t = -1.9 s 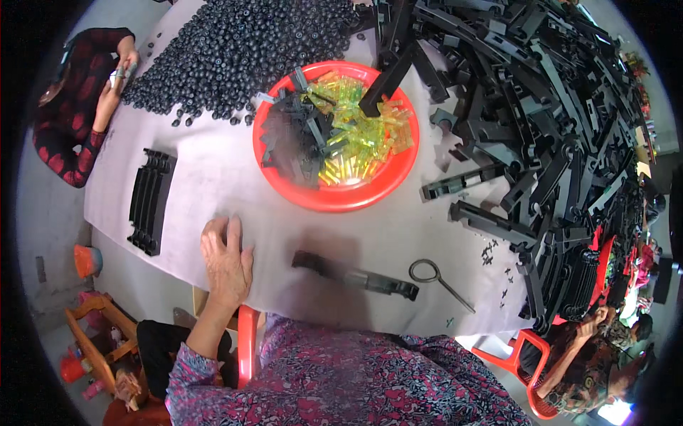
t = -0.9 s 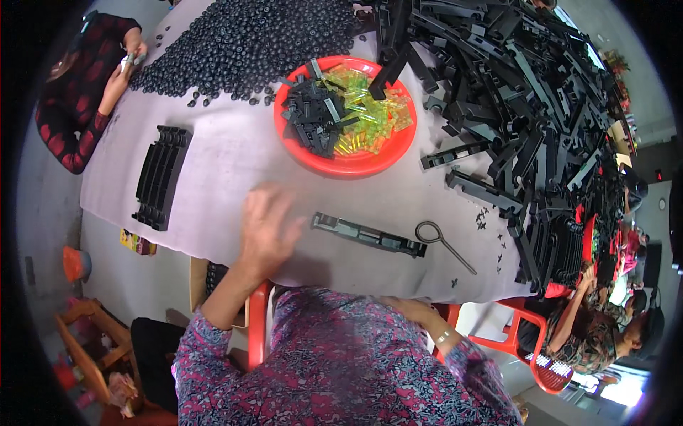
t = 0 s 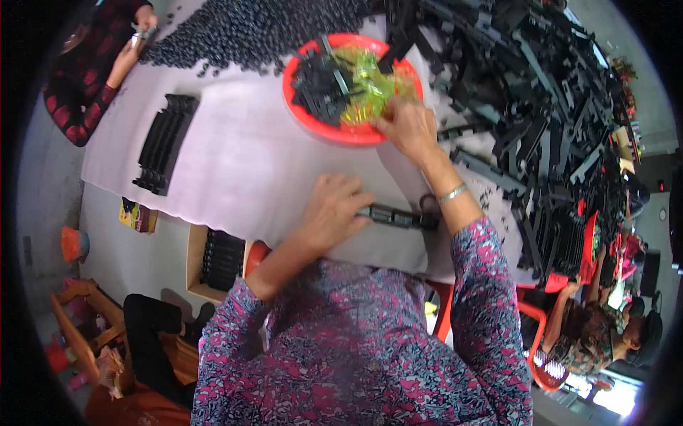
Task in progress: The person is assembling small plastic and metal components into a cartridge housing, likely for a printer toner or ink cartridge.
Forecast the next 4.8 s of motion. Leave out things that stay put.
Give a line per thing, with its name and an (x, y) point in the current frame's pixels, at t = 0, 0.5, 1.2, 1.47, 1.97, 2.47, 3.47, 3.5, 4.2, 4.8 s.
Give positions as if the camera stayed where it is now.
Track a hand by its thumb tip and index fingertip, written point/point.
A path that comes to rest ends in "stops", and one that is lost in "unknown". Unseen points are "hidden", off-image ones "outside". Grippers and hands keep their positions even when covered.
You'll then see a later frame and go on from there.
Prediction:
long black plastic housing: (379, 214) (385, 220) (388, 223) (388, 224) (389, 224) (389, 224) (386, 227) (386, 227) (386, 225) (396, 226)
metal rod tool with ring handle: (430, 206) (430, 206) (430, 206) (430, 206) (430, 206) (430, 206) (430, 206) (430, 206) (441, 211) (448, 215)
small translucent yellow-green piece: (386, 113) (396, 118) (393, 222) (392, 220) (393, 220) (392, 220) (386, 224) (386, 224) stops
left hand: (364, 220)/(370, 200) (367, 229)/(371, 205) (377, 237)/(379, 215) (378, 238)/(380, 217) (378, 238)/(380, 216) (376, 238)/(378, 215) (379, 237)/(382, 216) (379, 237)/(382, 215) (375, 237)/(385, 213) (369, 236)/(376, 214)
right hand: (376, 122)/(391, 114) (396, 126)/(404, 121) (407, 234)/(401, 221) (406, 228)/(404, 217) (406, 233)/(409, 219) (404, 238)/(408, 220) (391, 223)/(387, 219) (391, 223)/(388, 219) (391, 223)/(382, 208) (451, 223)/(455, 210)

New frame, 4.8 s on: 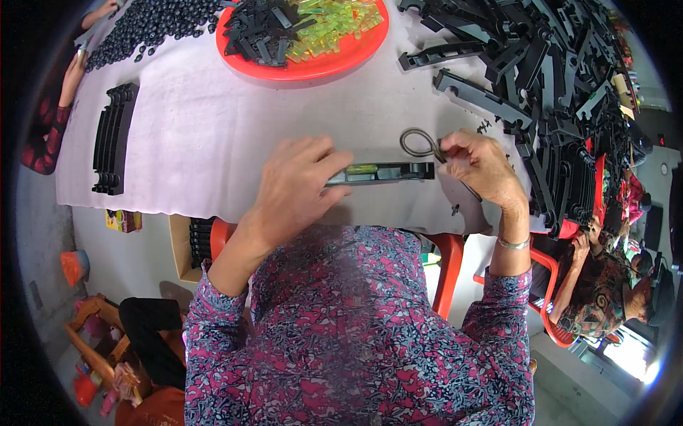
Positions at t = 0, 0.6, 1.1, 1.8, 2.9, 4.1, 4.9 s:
long black plastic housing: (369, 174) (366, 175) (363, 174) (345, 170) (354, 168) (359, 174) (359, 174)
metal rod tool with ring handle: (439, 154) (429, 147) (499, 133) (428, 154) (443, 160) (478, 122) (432, 118)
left hand: (342, 189)/(344, 162) (338, 185)/(341, 158) (341, 184)/(341, 158) (347, 184)/(345, 159) (346, 183)/(347, 158) (333, 170)/(328, 141) (288, 58)/(275, 49)
right hand: (444, 163)/(446, 147) (437, 151)/(433, 137) (516, 134)/(506, 122) (451, 102)/(422, 157) (457, 112)/(440, 160) (476, 78)/(468, 113) (421, 120)/(429, 115)

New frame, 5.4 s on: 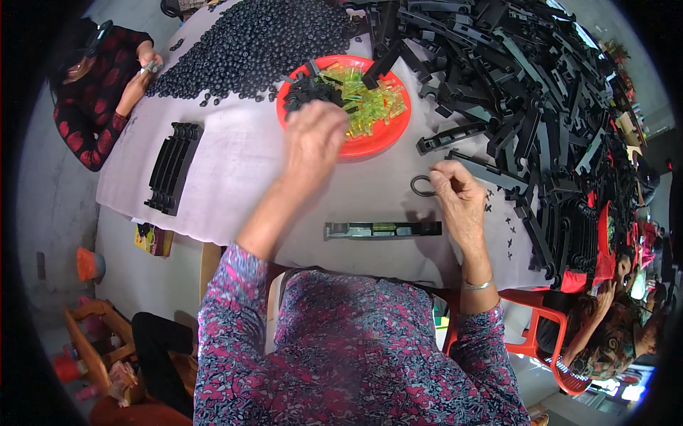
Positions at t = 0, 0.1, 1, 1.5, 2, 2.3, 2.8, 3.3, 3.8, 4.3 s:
small flat black plastic clip: hidden hidden (396, 214) (404, 226) (389, 232) stops
left hand: (343, 133)/(346, 124) (364, 167)/(372, 157) (390, 221)/(389, 207) (371, 248)/(373, 225) (373, 249)/(375, 228) (371, 251)/(374, 228) (363, 255)/(380, 238) (363, 255)/(379, 236) (365, 254)/(380, 237) (366, 250)/(380, 233)
right hand: (431, 174)/(431, 172) (414, 181)/(410, 185) (404, 208)/(407, 212) (408, 231)/(411, 235) (402, 228)/(406, 234) (403, 227)/(408, 232) (403, 227)/(407, 230) (392, 246)/(403, 228) (393, 247)/(394, 232) (403, 235)/(405, 224)

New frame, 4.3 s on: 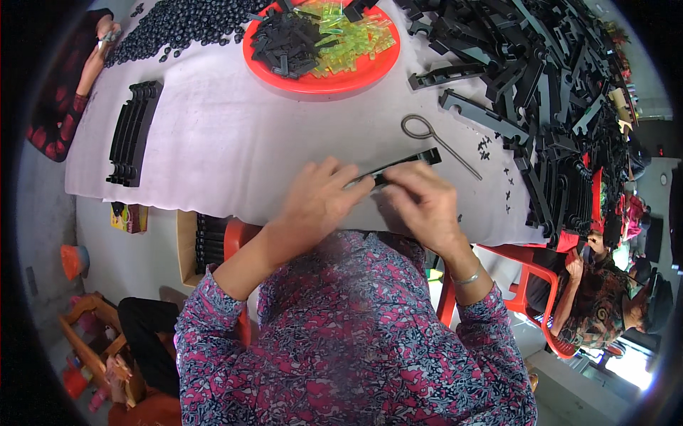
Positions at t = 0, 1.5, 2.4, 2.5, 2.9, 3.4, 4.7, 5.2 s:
long black plastic housing: (378, 176) (394, 174) (388, 171) (389, 172) (389, 172) (391, 177) stops
metal rod tool with ring handle: (439, 140) (470, 159) (462, 155) (464, 155) (464, 153) (474, 147) stops
small flat black plastic clip: (380, 176) (400, 170) (394, 168) (395, 169) (395, 171) (403, 173) stops
left hand: (352, 201)/(368, 181) (376, 198)/(387, 177) stops
right hand: (395, 184)/(396, 171) (493, 122)/(464, 164) (450, 127)/(450, 164) (453, 125)/(452, 163) (447, 134)/(447, 164) (476, 126)/(464, 159) (479, 133)/(463, 159) (477, 136)/(461, 160)

